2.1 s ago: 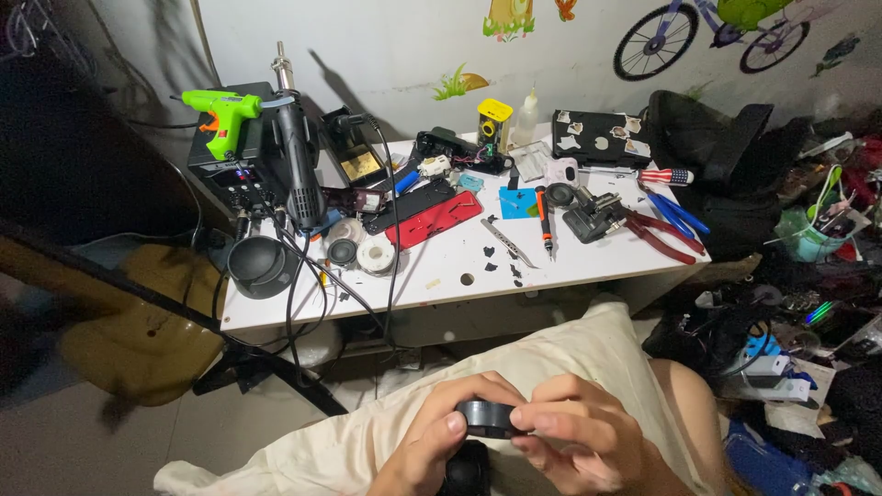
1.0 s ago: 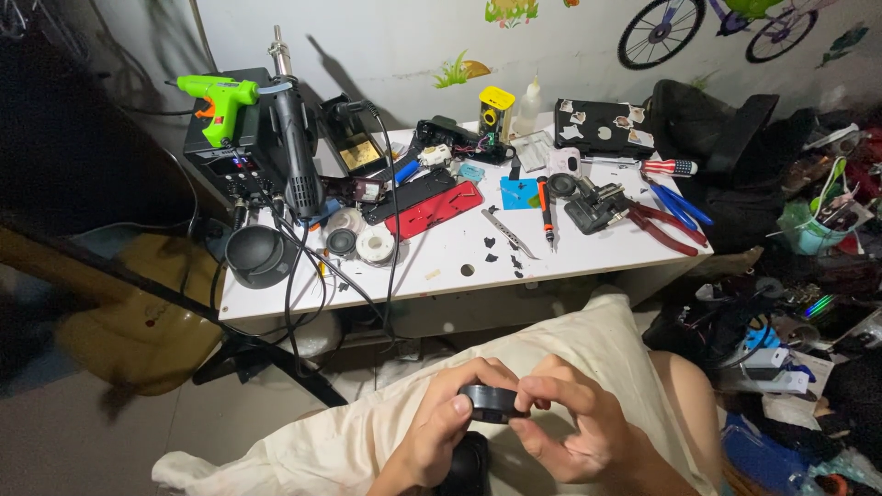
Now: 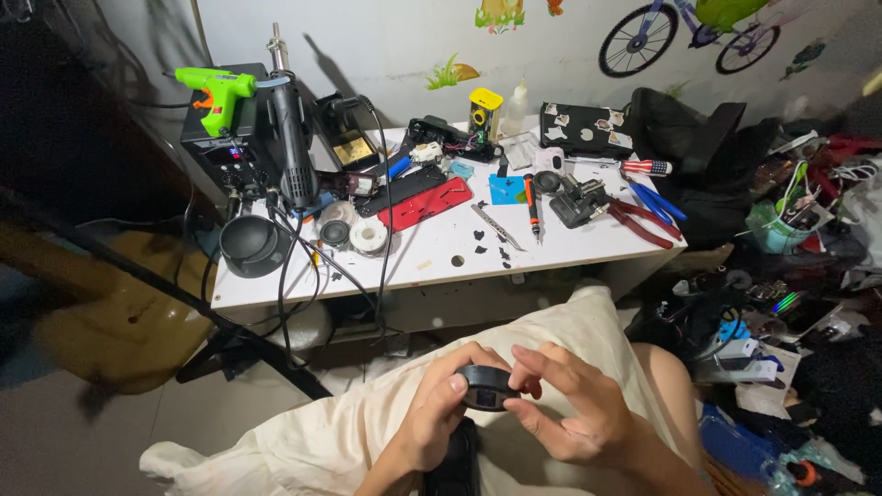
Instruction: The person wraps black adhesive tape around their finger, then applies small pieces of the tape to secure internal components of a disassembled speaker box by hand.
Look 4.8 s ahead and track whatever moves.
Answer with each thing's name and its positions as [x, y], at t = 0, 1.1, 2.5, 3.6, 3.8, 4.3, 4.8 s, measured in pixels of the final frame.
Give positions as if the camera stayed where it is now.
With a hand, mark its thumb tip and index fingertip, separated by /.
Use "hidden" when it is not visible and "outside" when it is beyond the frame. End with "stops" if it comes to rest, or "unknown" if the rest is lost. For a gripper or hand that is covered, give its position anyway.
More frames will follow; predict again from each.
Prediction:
black tape roll: [487, 387] [493, 441] [487, 432] [485, 422] [483, 421] [484, 419] [481, 411]
left hand: [465, 377]/[509, 387] [475, 419]/[510, 437] [467, 404]/[499, 427] [461, 406]/[502, 419] [461, 399]/[484, 422] [460, 396]/[478, 415] [454, 396]/[476, 411]
right hand: [513, 404]/[521, 355] [544, 436]/[526, 435] [526, 438]/[525, 436] [529, 429]/[519, 427] [529, 427]/[519, 441] [527, 425]/[516, 426] [530, 426]/[530, 426]

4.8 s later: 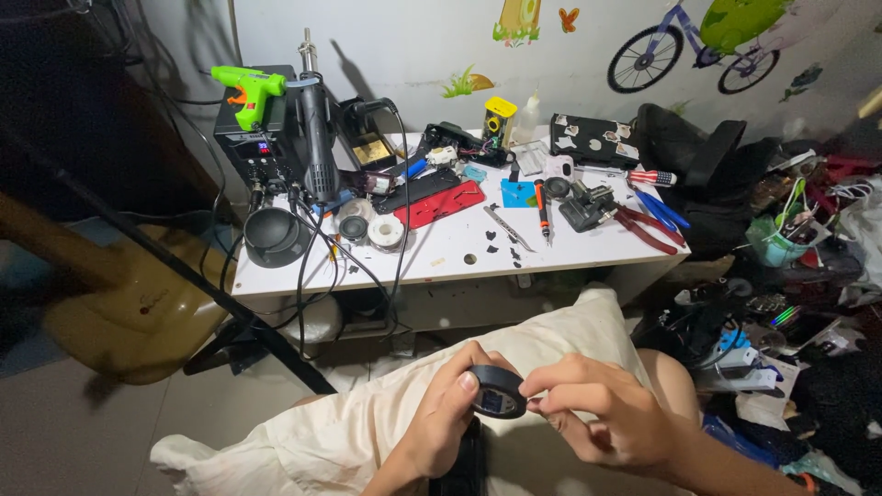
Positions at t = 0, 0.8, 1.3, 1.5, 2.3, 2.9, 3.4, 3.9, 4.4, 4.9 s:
black tape roll: [498, 391] [496, 391] [502, 393] [504, 395] [505, 400] [506, 405] [491, 391] [485, 379] [436, 332] [459, 335]
left hand: [473, 374]/[491, 393] [482, 367]/[492, 391] [482, 383]/[508, 395] [487, 384]/[517, 392] [480, 377]/[493, 400] [484, 377]/[496, 402] [465, 357]/[480, 385] [458, 344]/[480, 366] [405, 323]/[456, 319] [440, 356]/[455, 350]
right hand: [543, 408]/[545, 405] [548, 403]/[527, 406] [543, 399]/[530, 382] [544, 405]/[526, 389] [551, 413]/[534, 392] [551, 413]/[547, 412] [526, 430]/[519, 368] [535, 387]/[525, 385] [510, 376]/[512, 357] [475, 372]/[497, 316]

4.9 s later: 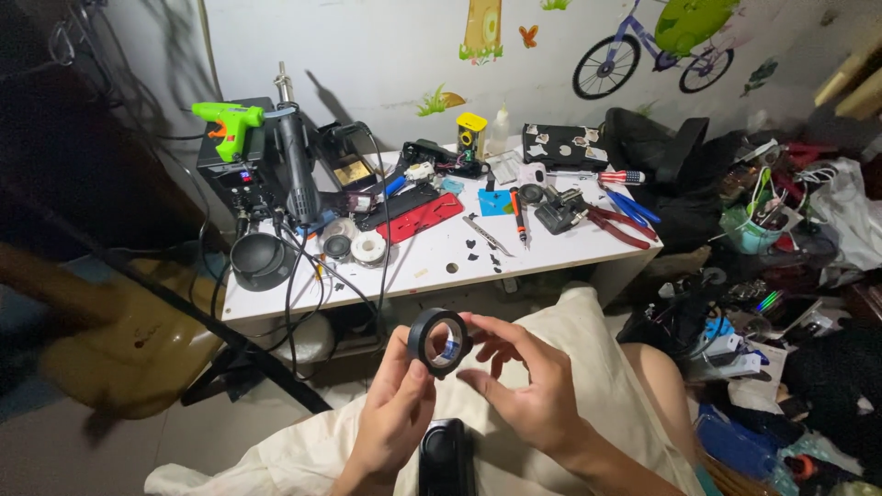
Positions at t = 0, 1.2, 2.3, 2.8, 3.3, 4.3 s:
black tape roll: [438, 340] [414, 318] [403, 303] [456, 309] [444, 290] [398, 265]
piece of black tape: hidden [454, 347] [438, 356] hidden hidden hidden
left hand: [421, 361]/[436, 355] [408, 340]/[410, 332] [425, 320]/[408, 294] [452, 334]/[461, 328] [430, 318]/[448, 303] [383, 283]/[391, 263]
right hand: [457, 374]/[473, 319] [464, 357]/[467, 370] [453, 375]/[447, 362] [493, 322]/[491, 276] [508, 314]/[492, 282] [653, 396]/[639, 391]

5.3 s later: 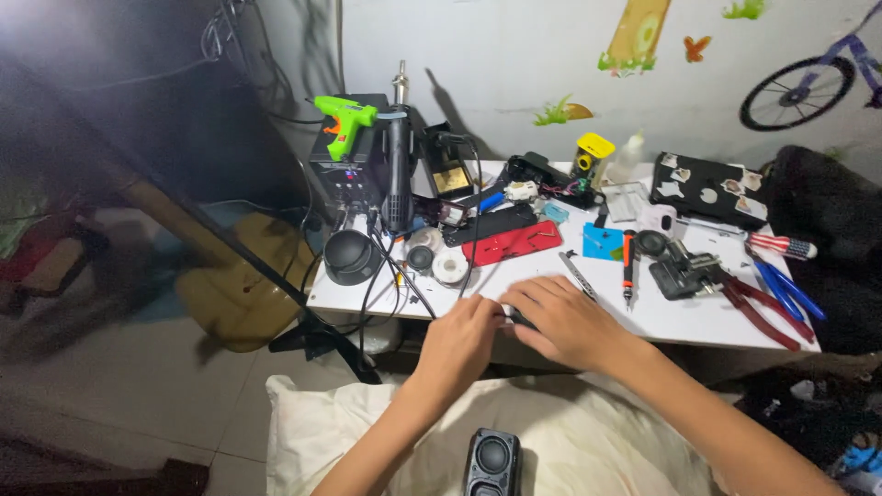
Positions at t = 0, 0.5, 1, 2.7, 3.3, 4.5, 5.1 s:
black tape roll: [515, 316] [564, 403] outside outside [531, 285] stops
piece of black tape: hidden [523, 392] outside hidden outside outside outside
left hand: [495, 321]/[494, 318] [525, 423]/[518, 390] outside outside outside outside outside
right hand: [517, 332]/[504, 307] [533, 424]/[536, 397] outside outside [510, 284]/[511, 265] outside outside

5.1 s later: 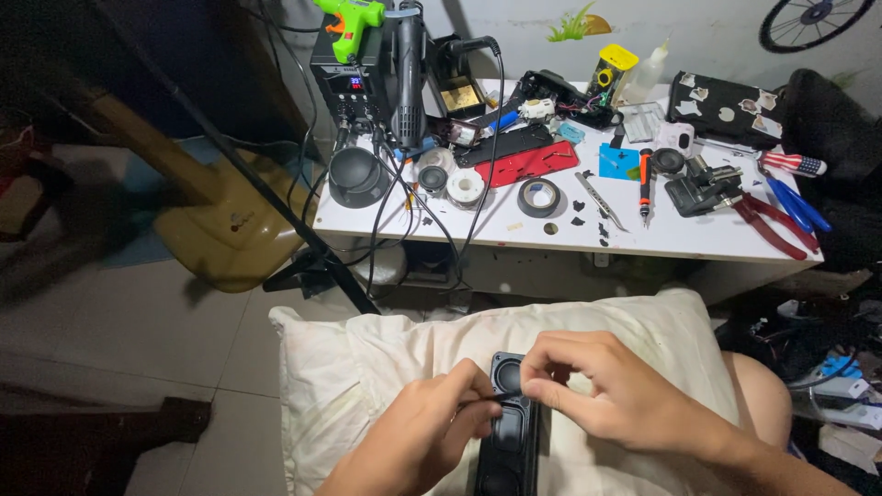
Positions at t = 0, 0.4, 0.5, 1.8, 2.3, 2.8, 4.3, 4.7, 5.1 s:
piece of black tape: [504, 397] [515, 382] [516, 377] [541, 365] [548, 372] hidden [585, 365] [560, 367] [558, 361]
black speaker front panel with drivers: [507, 428] [507, 428] [507, 428] [489, 420] [486, 430] [487, 423] [561, 402] [551, 430] [569, 439]
left hand: [491, 411]/[481, 406] [507, 388]/[501, 387] [510, 387]/[503, 389] [505, 420]/[464, 348] [511, 435]/[459, 357] [512, 411]/[478, 353] [569, 429]/[542, 340] [530, 401]/[523, 352] [512, 495]/[499, 427]
right hand: [523, 385]/[534, 395] [522, 391]/[509, 359] [524, 385]/[510, 362] [542, 362]/[534, 361] [539, 371]/[538, 374] [517, 402]/[527, 404] [571, 357]/[570, 363] [576, 363]/[569, 359] [567, 354]/[563, 357]

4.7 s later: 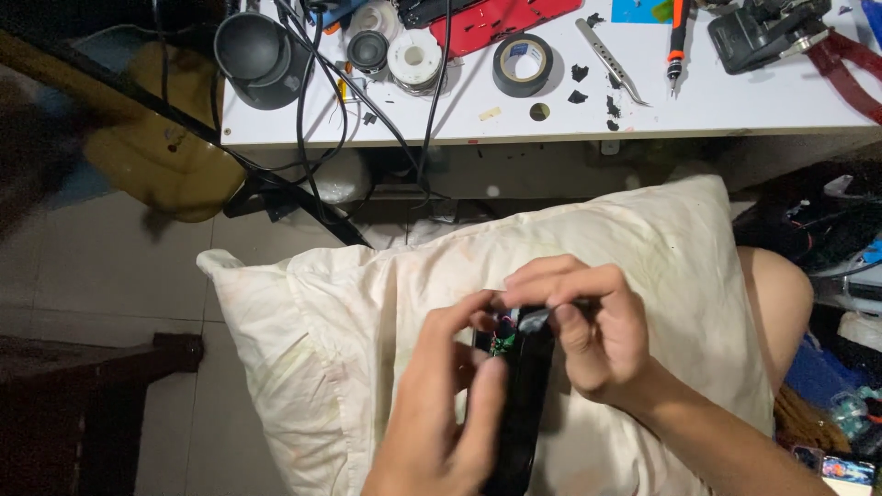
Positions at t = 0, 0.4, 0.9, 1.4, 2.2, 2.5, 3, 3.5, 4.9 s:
piece of black tape: [540, 317] [539, 307] [550, 322] [532, 323] [497, 404] [499, 406] [505, 408] hidden [517, 403]
black speaker front panel with drivers: [528, 393] [550, 402] [549, 399] [540, 393] [541, 325] [554, 325] [559, 316] stops
black speaker housing with circuit board: [499, 344] [499, 344] [506, 386] [503, 381] [501, 375] [494, 364] [505, 366] [507, 366] [510, 372]
left hand: [498, 365]/[492, 298] [480, 465]/[470, 379] [474, 451]/[488, 396] [482, 440]/[489, 395] [462, 428]/[486, 405] [505, 427]/[490, 388] [479, 406]/[478, 409] [483, 413]/[463, 420] [527, 460]/[530, 443]
right hand: [561, 314]/[553, 304] [551, 299]/[546, 300] [567, 314]/[564, 309] [553, 307]/[553, 304] [512, 393]/[519, 388] [519, 409]/[521, 404] [549, 414]/[546, 420] [545, 424]/[552, 439] [550, 379]/[549, 384]

